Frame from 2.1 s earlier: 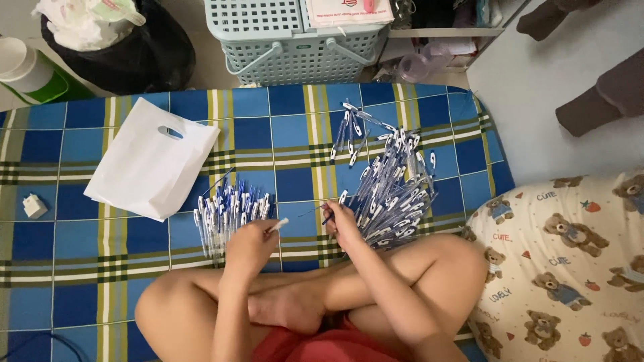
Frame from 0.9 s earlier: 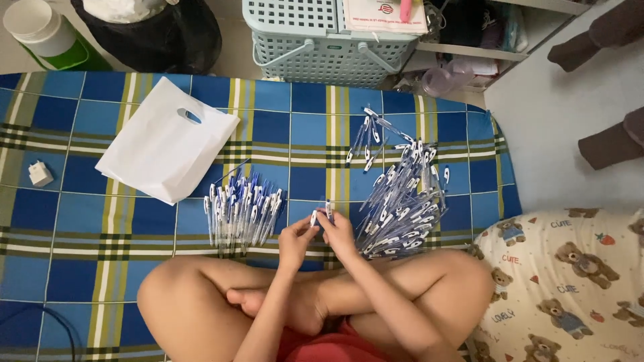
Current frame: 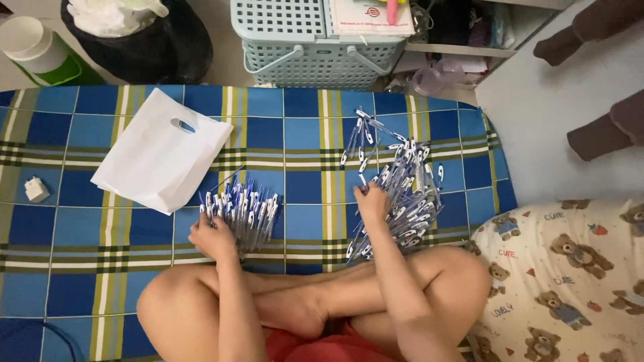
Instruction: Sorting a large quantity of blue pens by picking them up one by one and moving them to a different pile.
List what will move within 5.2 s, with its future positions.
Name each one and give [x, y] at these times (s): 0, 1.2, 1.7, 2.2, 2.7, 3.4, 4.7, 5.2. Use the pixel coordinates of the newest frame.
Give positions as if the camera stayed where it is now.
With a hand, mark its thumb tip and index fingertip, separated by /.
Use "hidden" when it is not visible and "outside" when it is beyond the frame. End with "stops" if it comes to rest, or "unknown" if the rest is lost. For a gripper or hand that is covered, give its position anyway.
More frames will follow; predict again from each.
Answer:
blue pen with white clip: [365, 186] [341, 215] [332, 226] [337, 222] [337, 215] [350, 209] [342, 216] [328, 218]
blue pen with white clip: [203, 218] [188, 233] stops
blue pen with white clip: hidden [309, 232] [311, 232] [308, 234] [315, 244] [303, 235] [283, 227] [295, 230]
left hand: [212, 218]/[201, 212] [304, 224]/[302, 208] [309, 226]/[305, 209] [307, 226]/[305, 211] [316, 235]/[321, 225] [315, 233]/[314, 222] [292, 230]/[292, 238] [300, 229]/[303, 230]
right hand: [355, 186]/[362, 195] [343, 208]/[333, 218] [318, 223]/[319, 223] [326, 217]/[322, 221] [322, 212]/[321, 215] [340, 200]/[337, 200] [332, 207]/[328, 213] [317, 218]/[312, 214]

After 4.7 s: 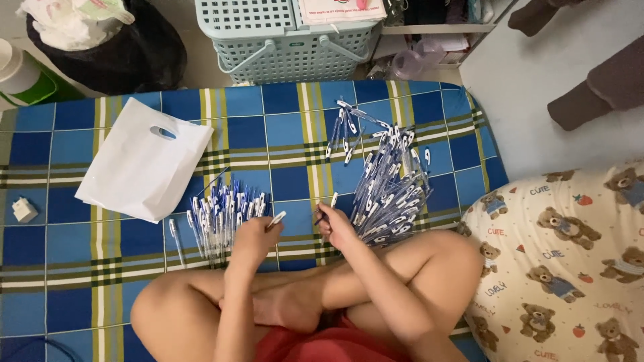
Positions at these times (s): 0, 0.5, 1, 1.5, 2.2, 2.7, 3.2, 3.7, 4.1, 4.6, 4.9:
blue pen with white clip: [331, 209] [316, 213] [312, 217] [365, 174] [388, 183] [385, 183] [384, 187] [312, 229] [323, 215] [327, 213] [322, 222]
blue pen with white clip: [271, 225] [284, 227] [291, 230] [161, 235] [167, 228] hidden hidden hidden hidden hidden hidden
blue pen with white clip: hidden hidden hidden hidden hidden hidden hidden [295, 213] [296, 226] [303, 235] [304, 234]
left hand: [279, 228]/[280, 236] [289, 226]/[293, 226] [303, 227]/[303, 228] [165, 230]/[165, 229] [182, 227]/[161, 224] [196, 213]/[196, 211] [210, 205]/[203, 202] [285, 205]/[276, 194] [287, 218]/[274, 198] [300, 230]/[294, 198] [303, 231]/[294, 199]
right hand: [319, 201]/[317, 208] [304, 214]/[299, 210] [300, 215]/[303, 210] [351, 177]/[352, 182] [379, 182]/[385, 188] [373, 187]/[384, 192] [369, 190]/[376, 200] [302, 233]/[313, 231] [309, 213]/[315, 233] [311, 213]/[316, 214] [308, 220]/[314, 222]

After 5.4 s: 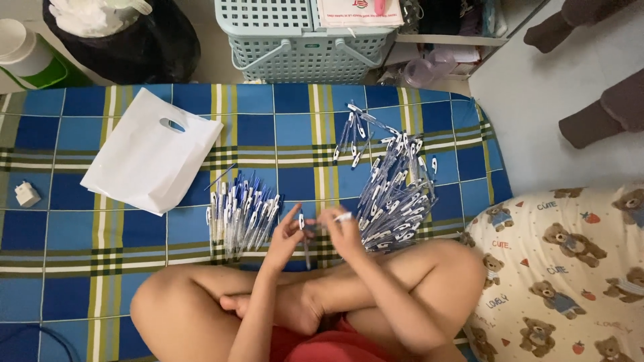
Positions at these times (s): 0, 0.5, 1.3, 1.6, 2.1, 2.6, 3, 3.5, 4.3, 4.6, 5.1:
blue pen with white clip: [333, 219] [349, 204] [326, 213] [331, 211] [326, 214] [318, 217] [316, 218] [358, 210] [328, 213] stops
blue pen with white clip: [305, 239] [305, 250] [286, 237] [277, 232] [285, 233] [294, 226] [298, 226] [212, 210] hidden hidden hidden
blue pen with white clip: hidden hidden hidden hidden hidden hidden hidden hidden [295, 212] [284, 221] [302, 232]
left hand: [306, 232]/[301, 203] [312, 238]/[309, 209] [291, 235]/[301, 202] [274, 237]/[287, 224] [291, 232]/[298, 220] [301, 224]/[300, 216] [309, 228]/[311, 215] [214, 210]/[203, 199] [300, 209]/[301, 200] [276, 209]/[265, 204] [302, 225]/[292, 200]
right hand: [324, 212]/[320, 220] [342, 192]/[336, 194] [314, 208]/[312, 220] [319, 204]/[318, 220] [310, 212]/[313, 222] [311, 220]/[314, 211] [303, 219]/[313, 199] [348, 220]/[362, 226] [314, 208]/[314, 218] [317, 210]/[313, 220] [318, 211]/[321, 211]

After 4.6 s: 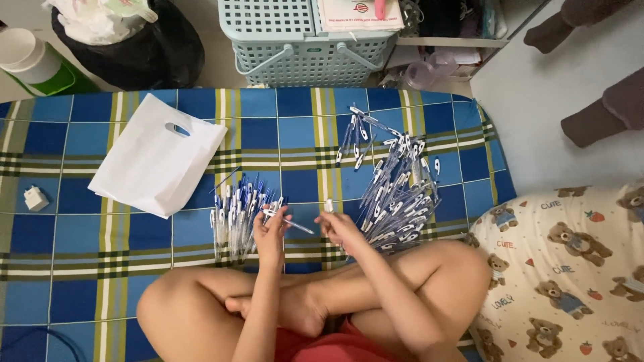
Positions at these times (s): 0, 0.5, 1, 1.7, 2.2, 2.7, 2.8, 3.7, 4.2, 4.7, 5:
blue pen with white clip: [330, 213] [333, 212] [328, 224] [333, 208] [356, 205] [330, 214] [332, 213] [336, 210] [336, 210] [329, 213] [322, 215]
blue pen with white clip: [288, 222] [306, 233] [306, 232] [309, 240] [308, 246] [303, 213] [305, 215] [275, 220] [278, 213] [244, 206] hidden
thin blue pen refill: hidden hidden hidden hidden hidden hidden hidden [316, 211] [311, 214] [304, 221] [305, 227]
left hand: [280, 211]/[269, 206] [306, 226]/[296, 202] [306, 229]/[297, 201] [314, 230]/[317, 219] [317, 234]/[322, 228] [300, 215]/[308, 213] [301, 214]/[308, 214] [277, 224]/[283, 214] [279, 217]/[282, 207] [242, 215]/[239, 201] [314, 234]/[307, 223]
right hand: [321, 211]/[317, 221] [321, 212]/[325, 212] [313, 221]/[316, 221] [317, 208]/[326, 223] [353, 188]/[347, 192] [317, 205]/[313, 219] [317, 203]/[318, 222] [325, 202]/[325, 211] [325, 202]/[324, 212] [315, 209]/[318, 218] [315, 215]/[309, 215]

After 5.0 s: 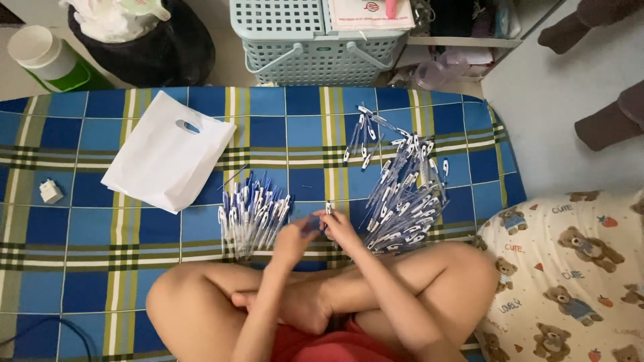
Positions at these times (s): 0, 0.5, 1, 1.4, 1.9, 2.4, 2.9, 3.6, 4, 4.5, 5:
blue pen with white clip: [328, 214] [332, 211] [337, 214] [333, 213] [382, 196] [391, 198] [345, 210] [327, 223] [341, 210] [332, 226] [321, 236]
blue pen with white clip: hidden hidden hidden hidden hidden hidden [333, 212] [297, 224] [310, 229] [310, 231] [307, 226]
thin blue pen refill: [311, 225] [312, 224] [319, 226] [314, 216] [266, 208] hidden hidden hidden hidden hidden hidden
left hand: [320, 233]/[313, 221] [314, 229]/[310, 225] [324, 227]/[320, 229] [319, 221]/[318, 216] [269, 213]/[268, 210] [240, 216]/[233, 210] [332, 240]/[317, 211] [292, 216]/[292, 208] [306, 221]/[307, 209] [312, 226]/[310, 209] [310, 228]/[310, 212]
right hand: [321, 214]/[315, 214] [325, 210]/[318, 213] [324, 220]/[328, 217] [316, 215]/[319, 215] [368, 202]/[372, 202] [382, 201]/[389, 209] [332, 213]/[331, 218] [308, 230]/[311, 233] [345, 200]/[335, 207] [317, 222]/[322, 223] [308, 229]/[310, 229]

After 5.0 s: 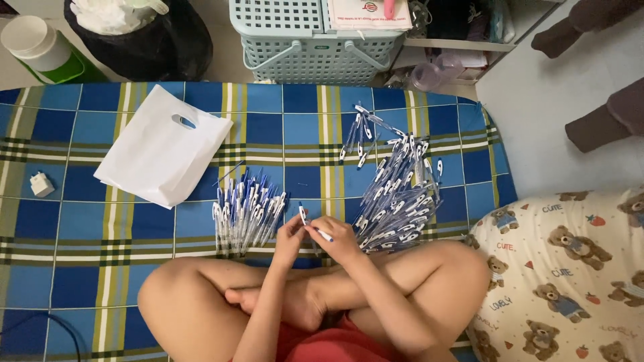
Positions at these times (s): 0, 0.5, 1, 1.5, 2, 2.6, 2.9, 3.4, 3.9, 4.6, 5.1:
blue pen with white clip: [320, 232] [334, 212] [350, 211] [337, 211] [342, 213] [324, 218] [325, 219] [366, 207] [366, 208] [334, 218] [344, 209]
blue pen with white clip: [306, 223] [314, 243] [305, 235] [296, 227] [283, 223] [295, 227] [302, 227] [218, 212] hidden hidden hidden
blue pen with white clip: hidden hidden hidden hidden hidden hidden hidden hidden hidden [327, 232] [312, 224]
left hand: [308, 225]/[309, 209] [320, 232]/[325, 229] [312, 235]/[316, 220] [305, 223]/[307, 216] [290, 228]/[291, 237] [303, 223]/[305, 222] [314, 227]/[313, 224] [222, 216]/[216, 212] [249, 209]/[240, 199] [322, 236]/[326, 230] [317, 228]/[312, 214]
right hand: [307, 225]/[309, 226] [316, 207]/[319, 211] [350, 193]/[346, 195] [328, 202]/[323, 206] [333, 199]/[328, 203] [311, 218]/[312, 208] [312, 218]/[312, 211] [356, 213]/[365, 224] [359, 215]/[366, 228] [322, 223]/[327, 238] [326, 206]/[332, 208]

